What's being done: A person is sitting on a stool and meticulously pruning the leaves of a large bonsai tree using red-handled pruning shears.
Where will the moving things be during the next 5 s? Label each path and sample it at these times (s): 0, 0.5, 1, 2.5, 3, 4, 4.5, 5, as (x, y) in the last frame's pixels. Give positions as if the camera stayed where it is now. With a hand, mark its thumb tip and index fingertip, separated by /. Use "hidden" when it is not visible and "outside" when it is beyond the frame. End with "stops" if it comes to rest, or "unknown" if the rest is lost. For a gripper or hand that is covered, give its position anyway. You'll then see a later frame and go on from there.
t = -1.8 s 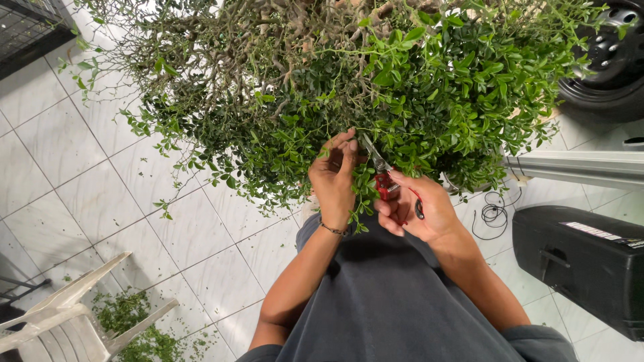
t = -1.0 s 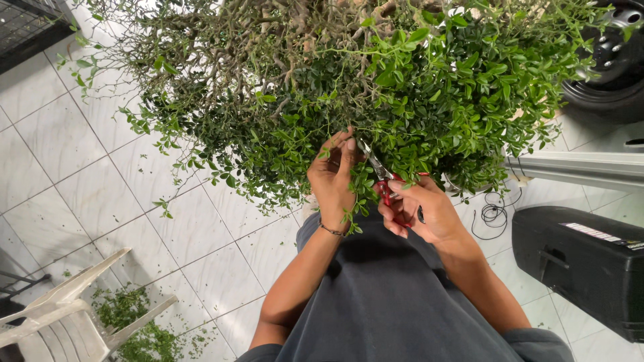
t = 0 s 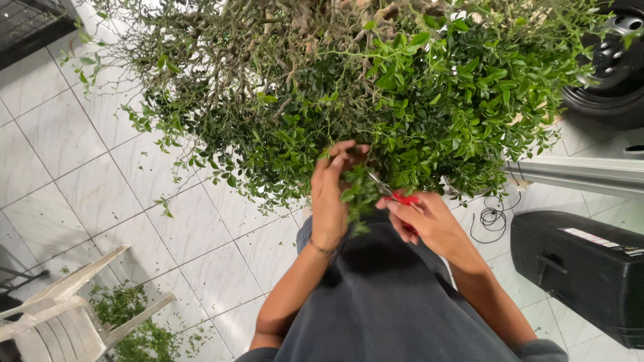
red-handled pruning shears: (395, 196) (414, 206) (408, 204) (417, 194) (429, 188) (440, 188) (429, 196) (415, 204)
left hand: (338, 163)/(355, 151) (356, 196)/(354, 178) (361, 200)/(362, 182) (363, 202)/(366, 185) (362, 205)/(348, 184) (348, 193)/(349, 216) (364, 199)/(359, 188) (359, 199)/(364, 190)
right hand: (389, 210)/(386, 224) (424, 217)/(425, 189) (424, 218)/(420, 194) (447, 211)/(431, 187) (450, 210)/(444, 181) (451, 199)/(450, 178) (447, 208)/(436, 180) (435, 213)/(422, 188)

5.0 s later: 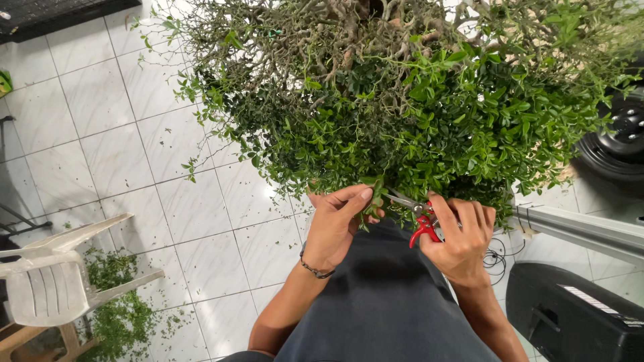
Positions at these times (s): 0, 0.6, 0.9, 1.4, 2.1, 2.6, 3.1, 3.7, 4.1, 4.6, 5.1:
red-handled pruning shears: (423, 215) (417, 215) (428, 211) (421, 210) (417, 219) (423, 216) (418, 223) (466, 209) (518, 214) (523, 221) (479, 232)
left hand: (371, 199)/(377, 192) (374, 202)/(380, 200) (377, 201)/(377, 192) (377, 203)/(377, 192) (368, 209)/(360, 183) (369, 212)/(362, 185) (368, 216)/(361, 187) (335, 203)/(347, 191) (413, 310)/(393, 326) (539, 318)/(550, 330) (400, 188)/(403, 189)
right hand: (440, 227)/(432, 200) (437, 226)/(425, 203) (446, 223)/(440, 199) (442, 219)/(432, 201) (436, 226)/(427, 207) (445, 224)/(436, 210) (434, 231)/(424, 211) (470, 220)/(475, 199) (506, 215)/(517, 200) (511, 217)/(523, 207) (467, 244)/(474, 227)

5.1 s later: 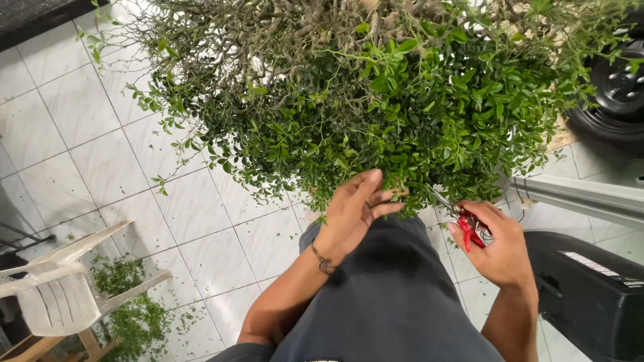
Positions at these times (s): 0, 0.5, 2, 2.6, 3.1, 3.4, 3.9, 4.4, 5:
red-handled pruning shears: (464, 218) (434, 206) (408, 190) (403, 189) (418, 197) (434, 197) (441, 201) (417, 200) (411, 196)
left hand: (377, 181)/(382, 181) (372, 184)/(374, 175) (367, 189)/(368, 173) (365, 190)/(365, 174) (361, 185)/(369, 170) (366, 164)/(370, 159) (353, 171)/(361, 170) (366, 160)/(363, 173) (365, 162)/(356, 178)
right hand: (452, 232)/(459, 213) (444, 218)/(444, 195) (422, 203)/(419, 183) (415, 206)/(415, 180) (427, 209)/(431, 183) (441, 215)/(444, 191) (455, 219)/(452, 192) (437, 209)/(428, 186) (423, 206)/(415, 185)

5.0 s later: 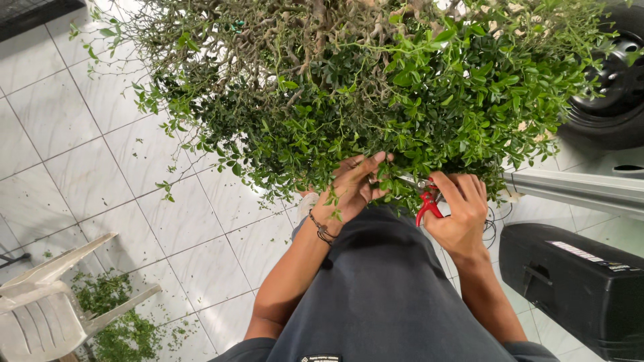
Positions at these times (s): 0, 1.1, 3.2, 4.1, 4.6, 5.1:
red-handled pruning shears: (427, 193) (437, 192) (439, 195) hidden hidden (624, 334)
left hand: (384, 160)/(373, 176) (386, 157)/(370, 162) (387, 167)/(376, 182) (379, 168)/(375, 166) (371, 159)/(374, 145) (379, 186)/(372, 166)
right hand: (438, 202)/(431, 181) (458, 203)/(447, 180) (480, 188)/(450, 184) unknown

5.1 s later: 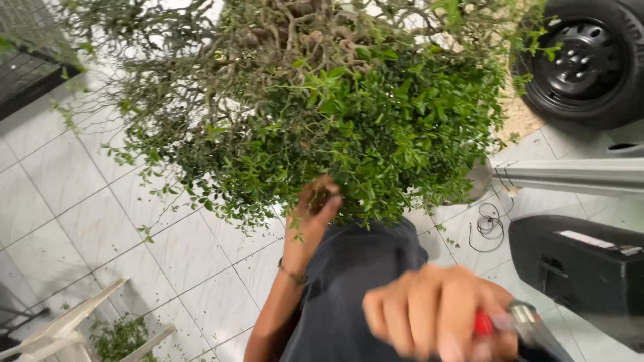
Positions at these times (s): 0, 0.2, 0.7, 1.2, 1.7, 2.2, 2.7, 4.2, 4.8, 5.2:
red-handled pruning shears: (503, 322) (420, 200) (383, 196) (337, 188) (349, 167) (342, 158) (339, 156) (334, 156) (327, 146) (341, 142)
left hand: (337, 205)/(330, 186) (281, 233)/(283, 234) unknown
right hand: (483, 340)/(449, 350) (435, 225)/(387, 213) (395, 205)/(362, 204) (346, 191)/(317, 195) (353, 158)/(345, 203) (350, 152)/(342, 198) (351, 152)/(345, 200) (347, 150)/(313, 167) (338, 131)/(320, 187) (356, 139)/(323, 153)

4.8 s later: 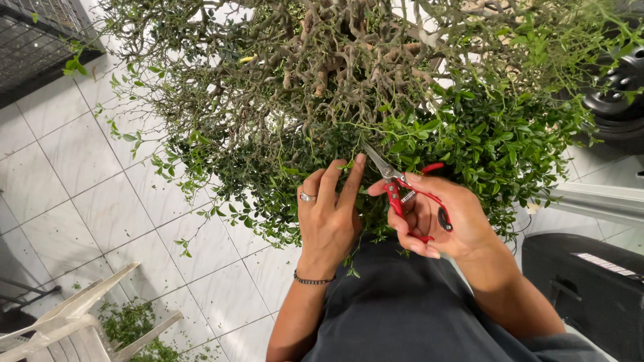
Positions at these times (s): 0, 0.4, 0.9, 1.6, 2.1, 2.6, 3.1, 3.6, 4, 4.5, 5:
red-handled pruning shears: (399, 184) (410, 178) (394, 185) (403, 203) (400, 196) (399, 196) (397, 202) (394, 197) (394, 199) (393, 200) (387, 199)
right hand: (412, 170)/(387, 225) (429, 178)/(388, 186) (412, 177)/(375, 213) (415, 210)/(385, 211) (406, 206)/(385, 210) (407, 203)/(384, 213) (405, 210)/(381, 220) (402, 205)/(377, 214) (403, 207)/(378, 216) (401, 209)/(375, 211) (394, 210)/(370, 210)

